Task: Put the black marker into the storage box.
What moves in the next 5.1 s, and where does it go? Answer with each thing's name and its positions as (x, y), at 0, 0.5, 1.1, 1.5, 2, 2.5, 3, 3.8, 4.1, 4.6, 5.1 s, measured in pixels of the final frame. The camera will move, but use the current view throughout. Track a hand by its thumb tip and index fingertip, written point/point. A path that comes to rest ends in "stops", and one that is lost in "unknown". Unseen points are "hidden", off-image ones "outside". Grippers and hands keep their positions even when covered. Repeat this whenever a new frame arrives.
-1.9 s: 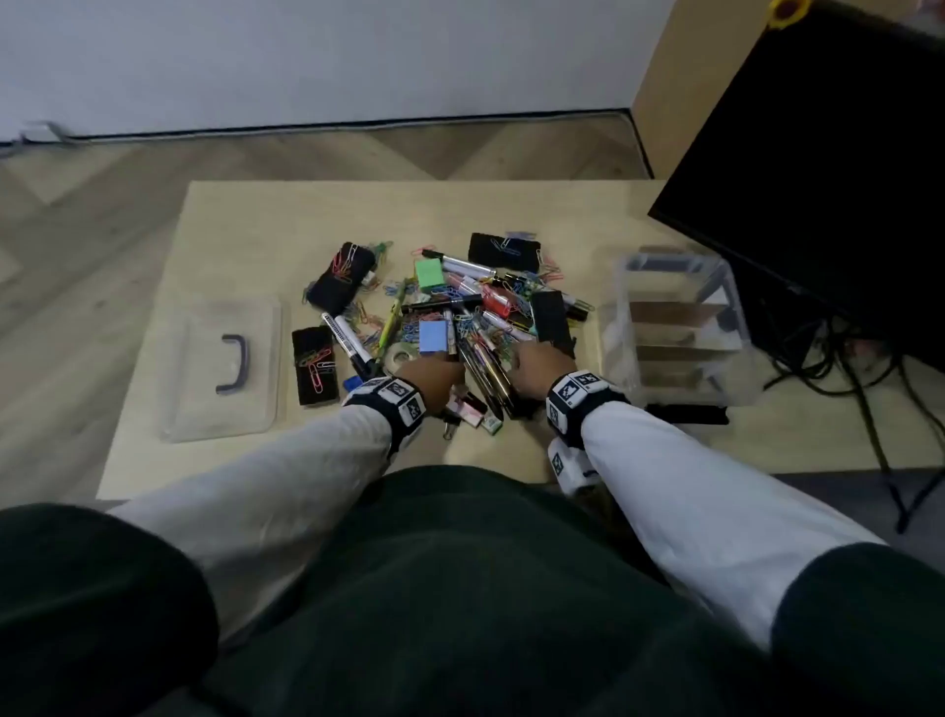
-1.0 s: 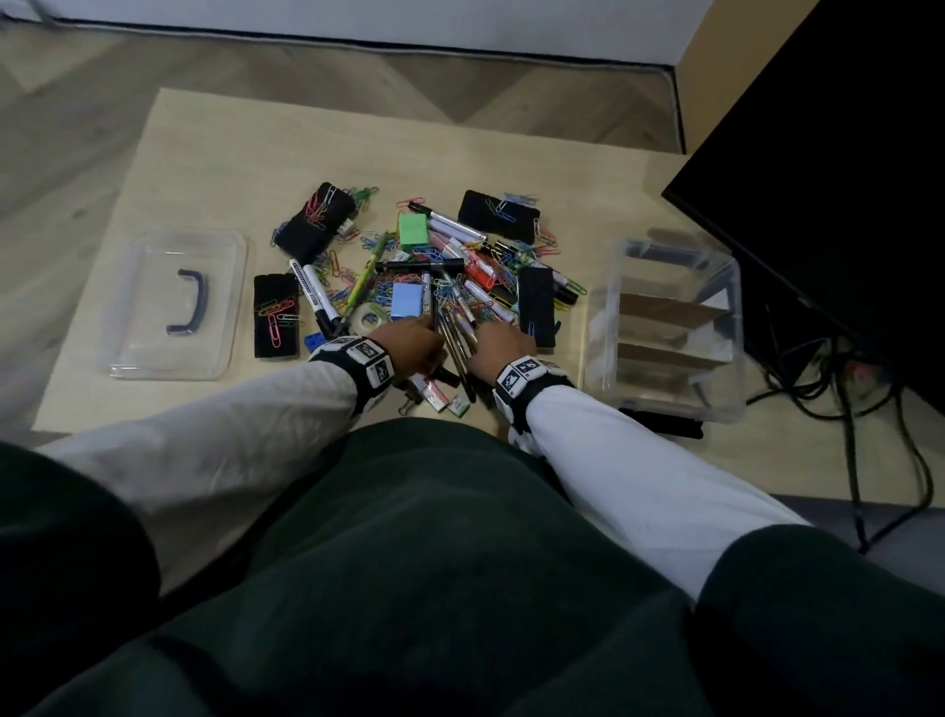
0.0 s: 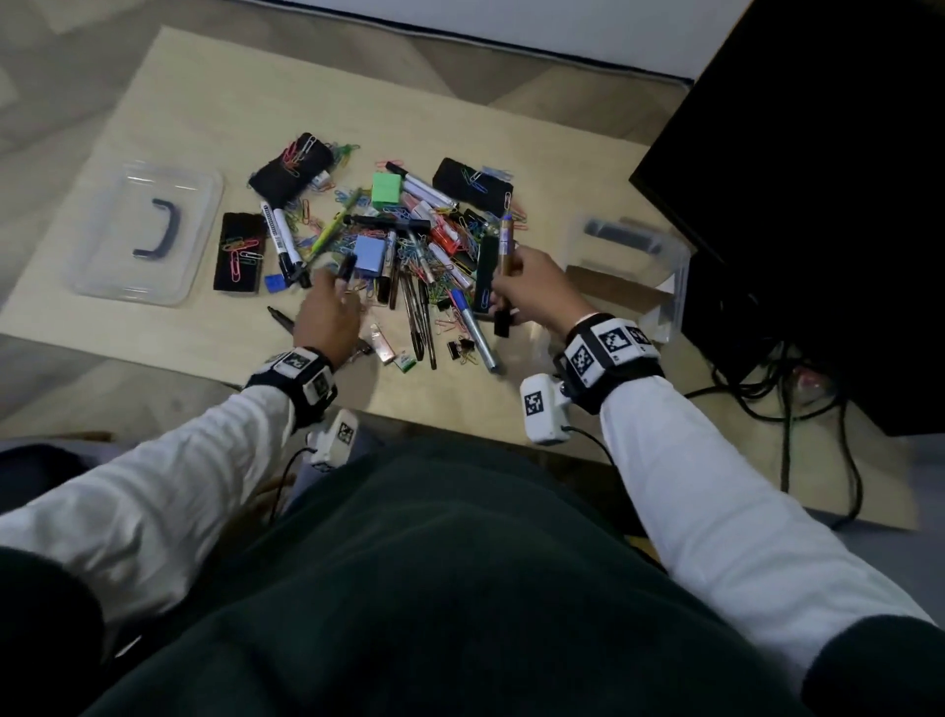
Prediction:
clear storage box with dividers: (623, 288) (623, 288) (623, 288) (623, 288) (623, 288) (554, 328) (532, 324) stops
blue-ended marker with dark cap: (505, 266) (471, 297) (506, 243) (618, 225) (579, 311) hidden hidden hidden hidden hidden hidden
black marker: (283, 321) (299, 305) (401, 227) (560, 192) (552, 248) (500, 258) (486, 246) (531, 265) (533, 273) (513, 329) (506, 338)
white marker with black cap: (343, 275) (321, 311) (390, 224) (540, 208) (541, 255) (490, 266) (473, 257) (523, 220) (499, 225) (499, 244) (500, 243)
left hand: (353, 295)/(340, 285) (315, 336)/(283, 311) (405, 257)/(391, 237) (553, 219)/(539, 220) (559, 277)/(548, 291) (507, 290)/(488, 307) (490, 280)/(469, 282) (528, 243)/(523, 237) (503, 244)/(499, 228) (501, 268)/(495, 234) (501, 268)/(493, 241)
right hand: (494, 282)/(494, 278) (461, 297)/(463, 294) (494, 255)/(497, 254) (608, 239)/(599, 232) (606, 314)/(603, 324) (554, 334)/(549, 342) (530, 332)/(526, 340) (536, 285)/(534, 266) (558, 300)/(547, 298) (520, 345)/(546, 350) (536, 357)/(542, 355)

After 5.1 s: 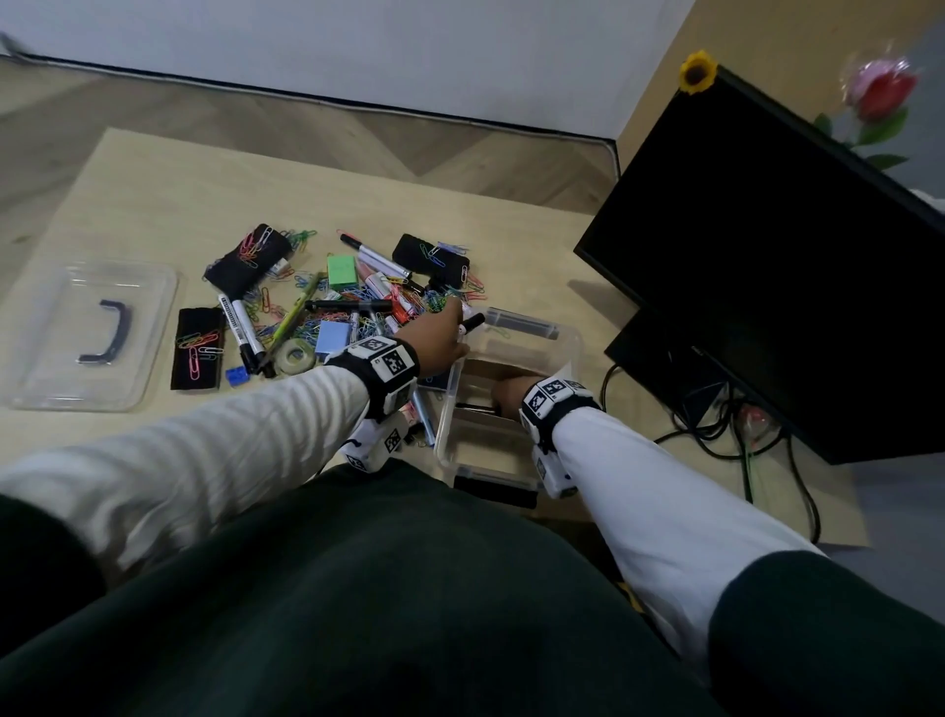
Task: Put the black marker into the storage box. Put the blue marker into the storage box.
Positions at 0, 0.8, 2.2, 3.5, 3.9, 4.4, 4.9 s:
black marker: (477, 408) (502, 412) stops
white marker with black cap: (465, 327) (512, 346) (480, 397) hidden (487, 405) stops
silver marker with blue cap: (424, 417) (424, 417) (424, 417) hidden hidden hidden (401, 366)
left hand: (467, 348)/(457, 322) (501, 350)/(493, 335) (469, 349)/(485, 302) (365, 390)/(354, 395) (373, 389)/(362, 394) (385, 389)/(360, 386) (390, 391)/(366, 388)
right hand: (508, 422)/(513, 419) (515, 362)/(511, 340) (507, 402)/(501, 393) (384, 382)/(394, 378) (401, 373)/(413, 362) (395, 385)/(417, 357) (402, 341)/(404, 326)

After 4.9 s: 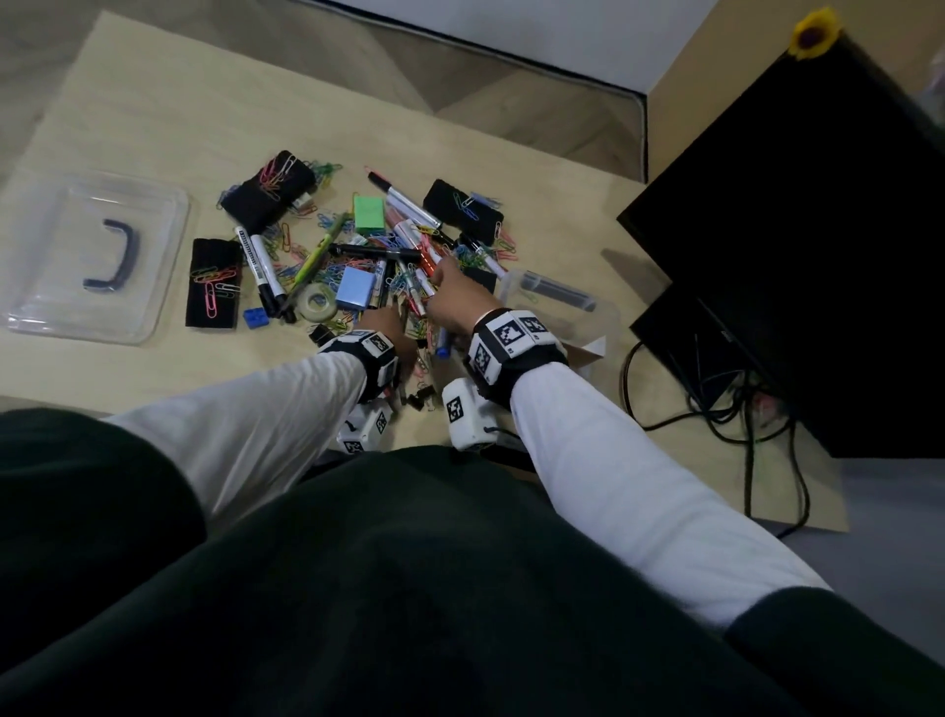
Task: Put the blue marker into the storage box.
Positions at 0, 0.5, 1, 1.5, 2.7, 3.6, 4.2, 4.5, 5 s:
silver marker with blue cap: (444, 328) (512, 271) (525, 333) hidden hidden (533, 376) stops
bunch of thin dark pens: (408, 333) (402, 349) (454, 330) (514, 342) (510, 342) (528, 337) (510, 322) (501, 325) (506, 338)
left hand: (417, 349)/(394, 344) (409, 331)/(381, 338) (455, 309)/(439, 326) (534, 332)/(498, 342) (530, 336)/(496, 344) (528, 334)/(508, 340) (520, 306)/(494, 319) (513, 315)/(484, 328) (513, 320)/(491, 337)
right hand: (441, 300)/(441, 283) (499, 288)/(482, 285) (543, 355)/(534, 354) (532, 382)/(526, 368) (504, 356)/(502, 351) (556, 296)/(544, 308) (554, 328)/(546, 329) (531, 365)/(517, 352) (518, 380)/(512, 381)

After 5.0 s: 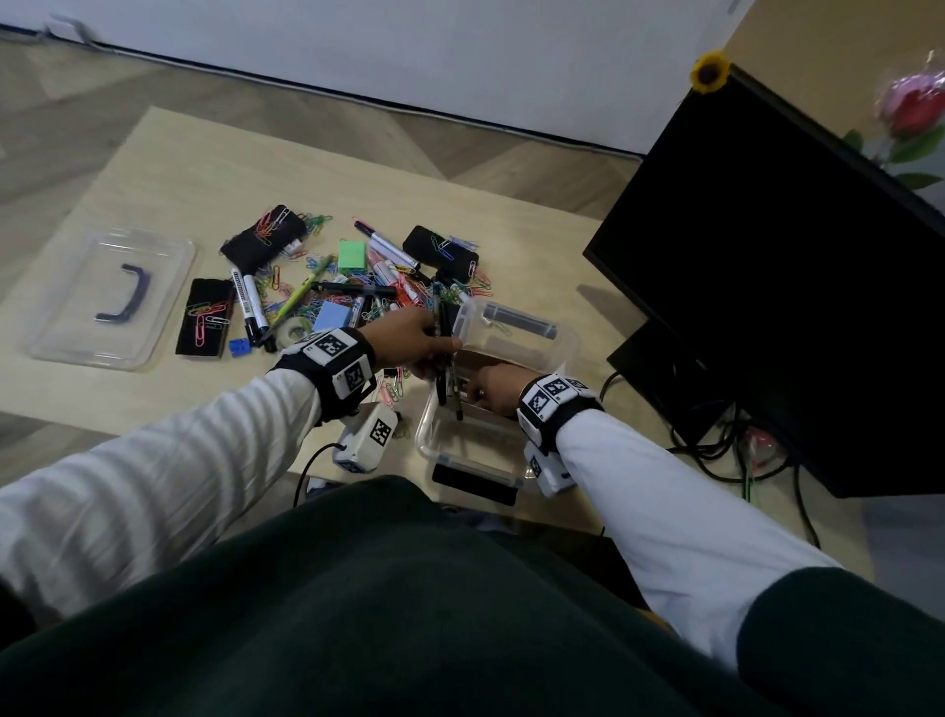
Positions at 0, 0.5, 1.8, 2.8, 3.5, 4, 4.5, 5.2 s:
bunch of thin dark pens: (446, 355) (452, 354) (469, 333) (497, 391) (481, 395) stops
thin pen with black cap: hidden hidden (499, 340) (521, 349) (518, 333) (530, 339) (478, 381) hidden
left hand: (460, 341)/(442, 358) (465, 341)/(450, 356) (477, 323)/(468, 262) (496, 374)/(506, 368) (465, 328)/(472, 311) (459, 322)/(451, 324) (455, 326)/(453, 312) (455, 326)/(452, 314)
right hand: (480, 406)/(477, 407) (487, 405)/(486, 409) (517, 358)/(510, 353) (547, 371)/(539, 369) (545, 360)/(536, 344) (549, 311)/(542, 314) (495, 384)/(494, 388) (462, 395)/(480, 394)

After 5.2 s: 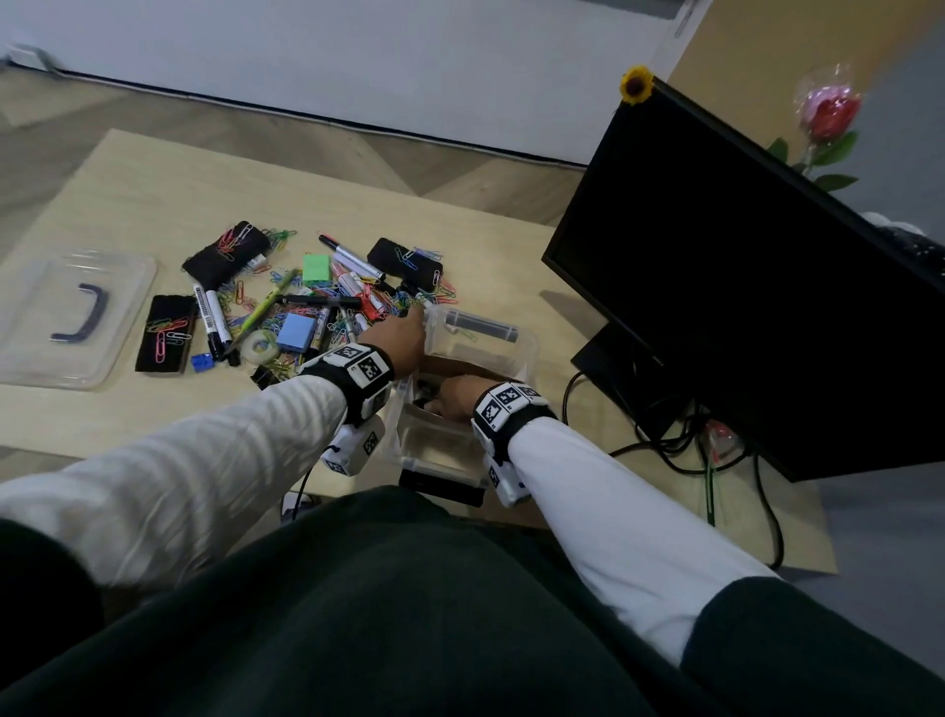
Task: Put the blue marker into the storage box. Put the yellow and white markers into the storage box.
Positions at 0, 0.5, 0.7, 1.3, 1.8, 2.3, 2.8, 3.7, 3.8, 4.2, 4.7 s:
yellow marker: (264, 306) (264, 306) (264, 306) (264, 306) (264, 306) (264, 306) (251, 294) (245, 295) stops
left hand: (416, 331)/(414, 320) (417, 331)/(410, 329) (388, 324)/(382, 332) (239, 329)/(234, 330) (235, 324)/(233, 311) (249, 335)/(237, 317) (225, 324)/(216, 319) unknown
right hand: (426, 399)/(446, 399) (440, 393)/(452, 395) (420, 375)/(434, 379) (321, 332)/(323, 340) (303, 347)/(318, 329) (319, 362)/(344, 344) (325, 363)/(334, 312) (336, 374)/(337, 391) (336, 370)/(332, 382) (342, 368)/(337, 384) (346, 376)/(345, 387)

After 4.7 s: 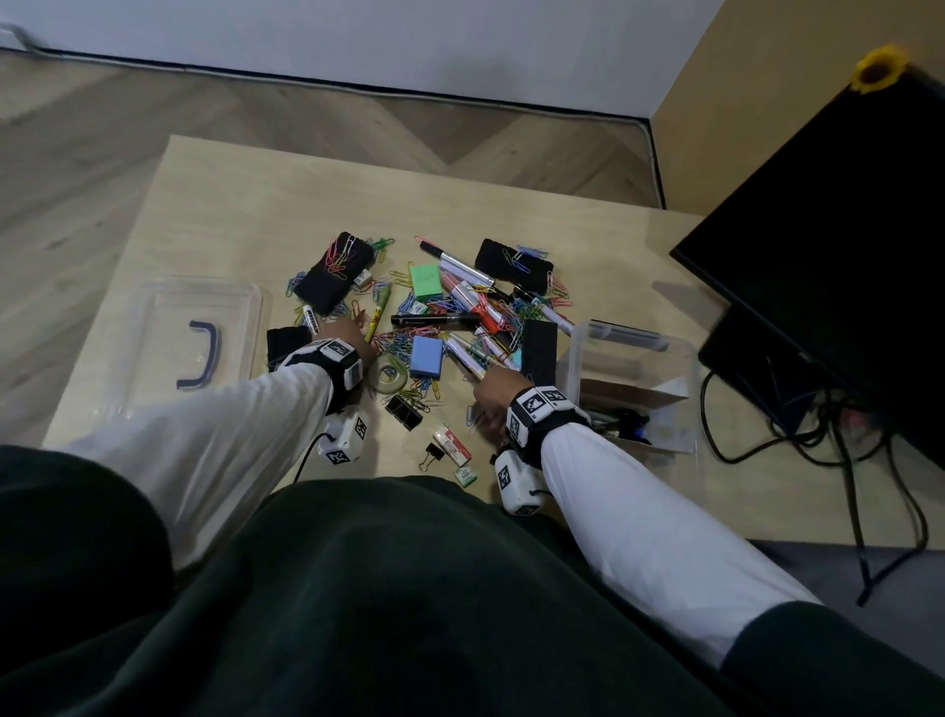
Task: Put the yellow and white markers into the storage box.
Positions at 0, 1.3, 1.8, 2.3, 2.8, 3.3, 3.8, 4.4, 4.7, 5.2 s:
yellow marker: (376, 315) (555, 336) (637, 346) (666, 359) (675, 359) (683, 359) (679, 358) (685, 369) (690, 377) (667, 382)
white marker with black cap: hidden (559, 323) (640, 398) (641, 424) (662, 437) hidden hidden hidden hidden hidden
white marker and black pen: (465, 359) (559, 260) (670, 317) (695, 330) (705, 332) (714, 331) (709, 332) stops
left hand: (374, 353)/(355, 351) (528, 334)/(518, 356) (603, 323)/(603, 342) (615, 348)/(589, 367) (635, 418)/(624, 398) (636, 416)/(619, 410) (639, 434)/(626, 427) (664, 344)/(646, 356) (662, 342)/(655, 350) (654, 337)/(641, 323)
right hand: (489, 399)/(494, 412) (563, 284)/(559, 286) (648, 338)/(651, 350) (681, 350)/(674, 363) (689, 347)/(677, 360) (694, 347)/(682, 354) (690, 348)/(682, 364) (683, 355)/(668, 357) (685, 359)/(668, 367) (681, 355)/(666, 367)

